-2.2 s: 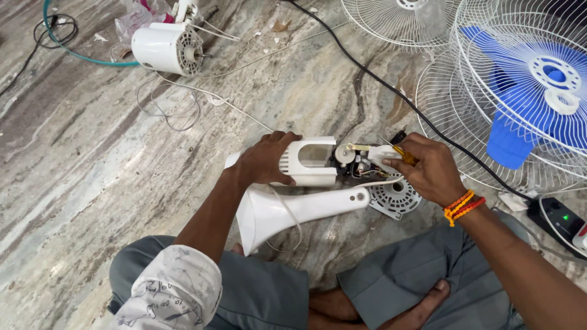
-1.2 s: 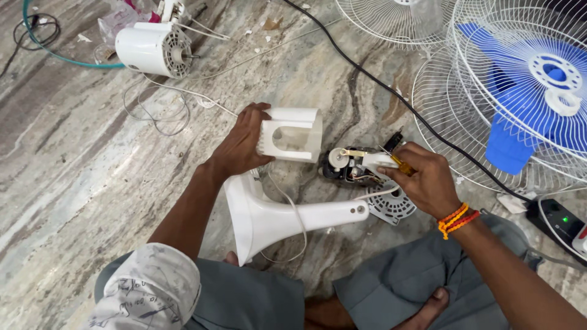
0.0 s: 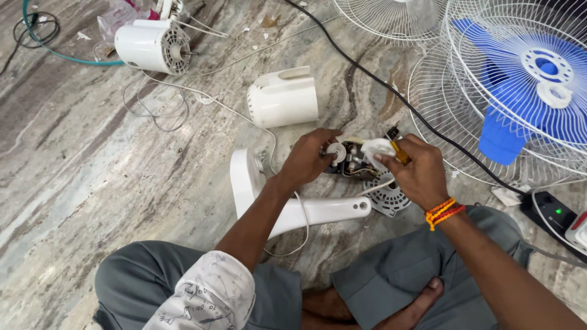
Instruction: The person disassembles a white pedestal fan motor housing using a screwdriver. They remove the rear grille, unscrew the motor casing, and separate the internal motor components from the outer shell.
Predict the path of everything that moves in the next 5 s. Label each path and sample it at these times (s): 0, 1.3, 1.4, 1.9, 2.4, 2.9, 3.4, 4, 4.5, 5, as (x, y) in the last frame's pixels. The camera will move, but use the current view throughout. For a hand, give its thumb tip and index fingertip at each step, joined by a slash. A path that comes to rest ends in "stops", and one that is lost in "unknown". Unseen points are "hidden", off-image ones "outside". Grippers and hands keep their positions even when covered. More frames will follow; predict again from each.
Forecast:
yellow-handled screwdriver: (397, 149) (399, 140) (398, 139) (388, 147) (358, 153) (349, 155) (349, 155) (349, 146) (343, 146) (343, 146)
left hand: (333, 157)/(341, 133) (341, 174)/(342, 143) stops
right hand: (379, 158)/(392, 150) (379, 152)/(402, 149) (379, 149)/(401, 144) (381, 153)/(386, 139) (358, 156)/(364, 160) (353, 157)/(365, 165) (354, 157)/(366, 164) (355, 149)/(363, 149) (347, 151)/(359, 151) (350, 153)/(363, 153)

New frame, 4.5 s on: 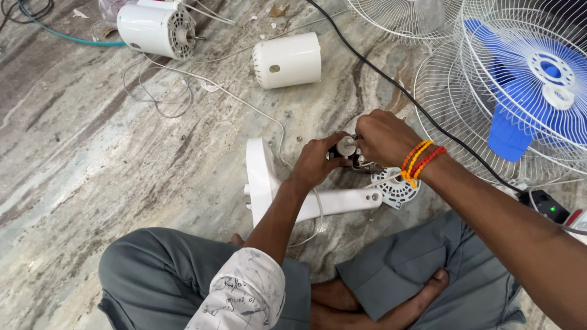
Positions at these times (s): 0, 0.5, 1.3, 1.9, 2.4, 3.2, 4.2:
right hand: (360, 145)/(371, 145) (362, 147)/(375, 147) (363, 148)/(376, 145) (380, 157)/(381, 152) (366, 149)/(375, 162) (368, 162)/(376, 154) (369, 147)/(377, 153)

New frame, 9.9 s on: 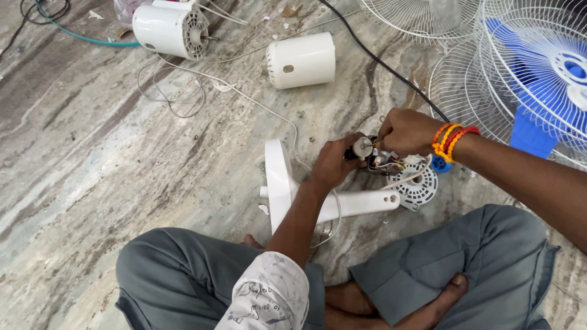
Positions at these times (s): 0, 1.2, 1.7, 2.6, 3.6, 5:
right hand: (382, 147)/(381, 150) (379, 146)/(403, 151) (389, 150)/(393, 148) (381, 146)/(394, 144) (376, 142)/(396, 138) (381, 146)/(398, 144)

